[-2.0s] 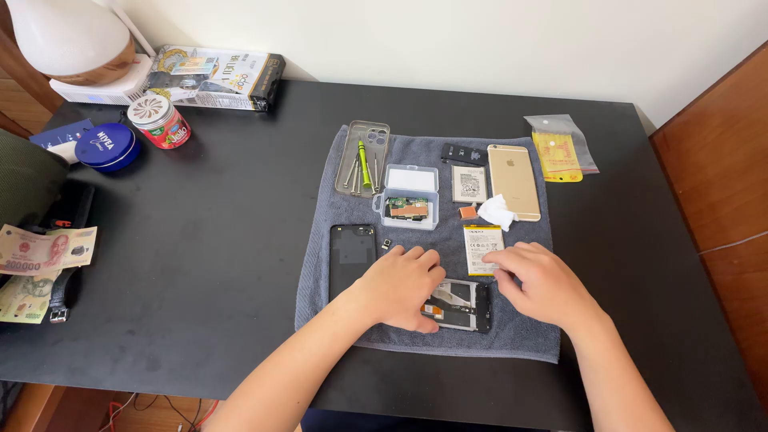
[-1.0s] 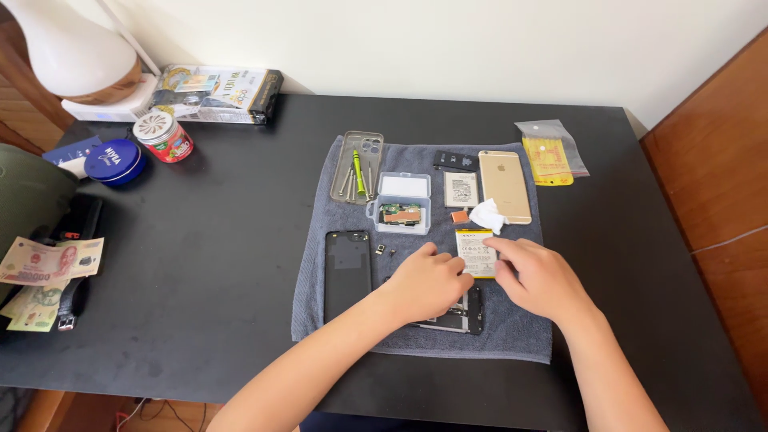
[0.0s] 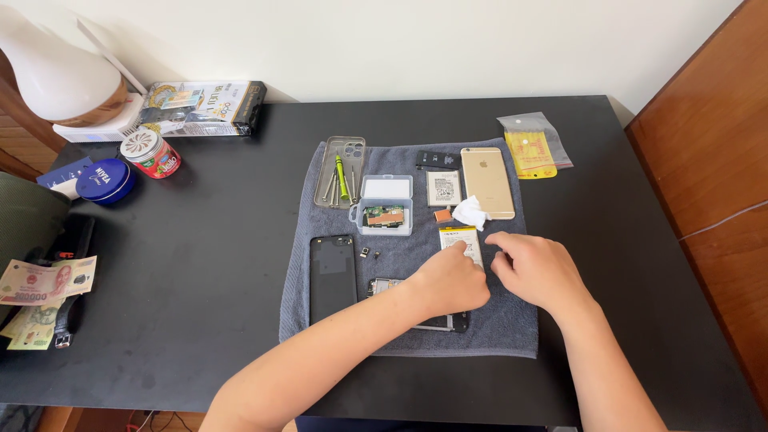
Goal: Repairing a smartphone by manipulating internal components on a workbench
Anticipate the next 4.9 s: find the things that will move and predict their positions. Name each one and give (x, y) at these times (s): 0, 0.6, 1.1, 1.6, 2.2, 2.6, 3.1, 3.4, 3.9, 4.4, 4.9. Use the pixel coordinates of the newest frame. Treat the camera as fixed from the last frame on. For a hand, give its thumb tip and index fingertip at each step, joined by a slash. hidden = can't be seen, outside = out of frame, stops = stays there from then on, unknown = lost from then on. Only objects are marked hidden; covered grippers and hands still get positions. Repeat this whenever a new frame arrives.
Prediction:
thin metal screwdriver: (490, 264) (492, 260) (493, 258) (490, 258) (490, 261) (474, 268) (468, 270) (465, 269) stops
left hand: (461, 280)/(462, 292) (467, 282)/(466, 294) (468, 278)/(471, 289) (394, 216)/(392, 212) (392, 217)/(401, 211) (429, 314)/(421, 286) (434, 338)/(425, 290) (431, 337)/(426, 289) (431, 336)/(425, 290) (431, 337)/(427, 287) (431, 337)/(428, 284)
right hand: (500, 251)/(492, 249) (502, 249)/(490, 237) (502, 249)/(490, 235) (499, 249)/(487, 239) (497, 253)/(484, 241) (476, 270)/(459, 263) (472, 269)/(453, 256) (462, 267)/(456, 269) (463, 267)/(455, 265) (467, 266)/(453, 262) (461, 267)/(459, 273)

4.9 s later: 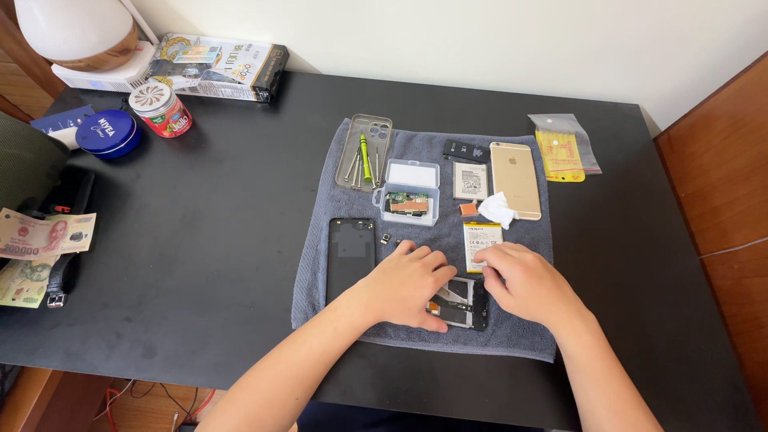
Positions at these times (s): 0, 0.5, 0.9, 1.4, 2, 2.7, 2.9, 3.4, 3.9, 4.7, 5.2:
right hand: (485, 264)/(483, 270) (485, 261)/(487, 272) (484, 259)/(481, 264) (490, 266)/(477, 256) (486, 265)/(472, 256) (484, 265)/(477, 260) (490, 266)/(473, 256) stops

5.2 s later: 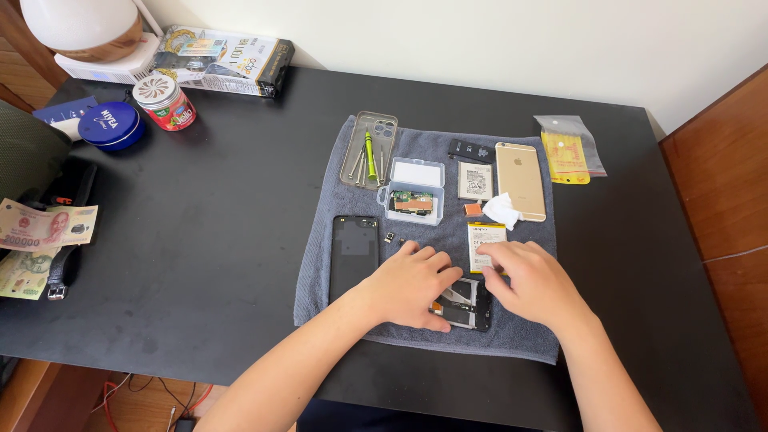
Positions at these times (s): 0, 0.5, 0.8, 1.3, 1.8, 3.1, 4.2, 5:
thin metal screwdriver: (494, 268) (494, 270) (494, 270) (502, 264) (505, 260) (512, 255) (511, 259) (489, 288)
left hand: (448, 329)/(454, 277) (449, 329)/(454, 277) (448, 329)/(454, 277) (462, 318)/(454, 278) (465, 275)/(468, 277) (483, 276)/(476, 288) (423, 201)/(422, 205) (459, 331)/(455, 281)
right hand: (488, 268)/(475, 253) (495, 271)/(483, 268) (498, 270)/(482, 262) (513, 261)/(497, 249) (515, 257)/(501, 246) (524, 253)/(511, 241) (523, 254)/(511, 240) (493, 285)/(480, 285)

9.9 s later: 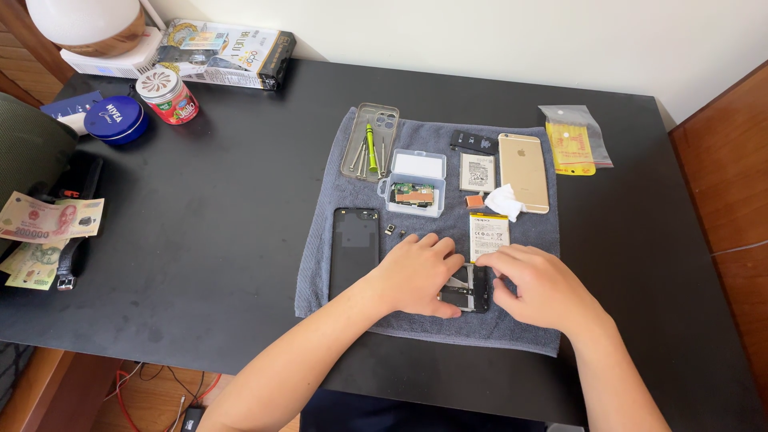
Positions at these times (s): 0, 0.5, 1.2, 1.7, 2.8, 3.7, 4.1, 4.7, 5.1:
thin metal screwdriver: (494, 275) (496, 277) (494, 276) (494, 273) (513, 259) (521, 252) stops
left hand: (459, 313)/(453, 266) (460, 315)/(453, 266) (459, 314)/(452, 266) (460, 313)/(452, 267) (484, 287)/(478, 300) (498, 297)/(484, 305) (503, 291)/(489, 299) (509, 288)/(496, 293) (511, 285)/(501, 290)
right hand: (499, 279)/(481, 269) (495, 279)/(480, 267) (496, 282)/(481, 269) (497, 272)/(484, 268) (518, 257)/(504, 241) (526, 251)/(512, 232) stops

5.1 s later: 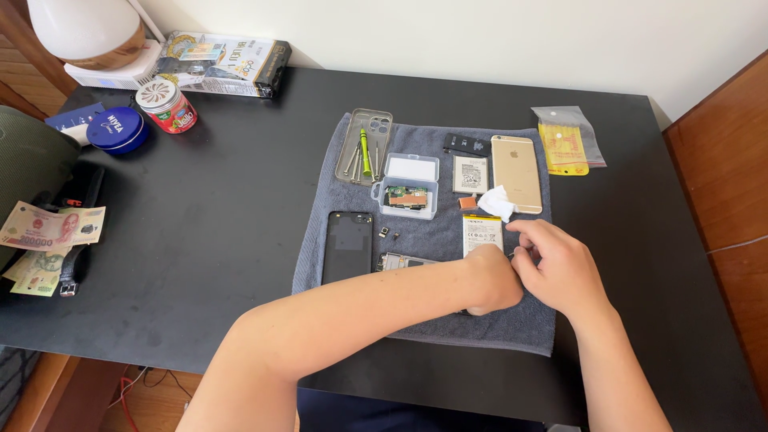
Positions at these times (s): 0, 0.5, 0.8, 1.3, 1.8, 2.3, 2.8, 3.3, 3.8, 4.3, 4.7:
thin metal screwdriver: (512, 253) (511, 253) (512, 253) (512, 254) (513, 256) (507, 259) (507, 259) (498, 266) (467, 289) (465, 290) (456, 293)
left hand: (508, 286)/(498, 291) (492, 289)/(489, 291) (485, 304)/(485, 305) (480, 301)/(476, 294) (474, 282)/(471, 275) (418, 203)/(411, 199) (387, 183)/(383, 187) (429, 280)/(423, 258) (438, 317)/(439, 268) stops
right hand: (524, 249)/(509, 230) (521, 249)/(509, 231) (523, 249)/(511, 231) (523, 249)/(510, 232) (523, 250)/(510, 232) (523, 252)/(509, 233) (522, 253)/(507, 234) (503, 264)/(484, 244) (475, 291)/(454, 281) (471, 292)/(455, 287) (465, 294)/(461, 301)

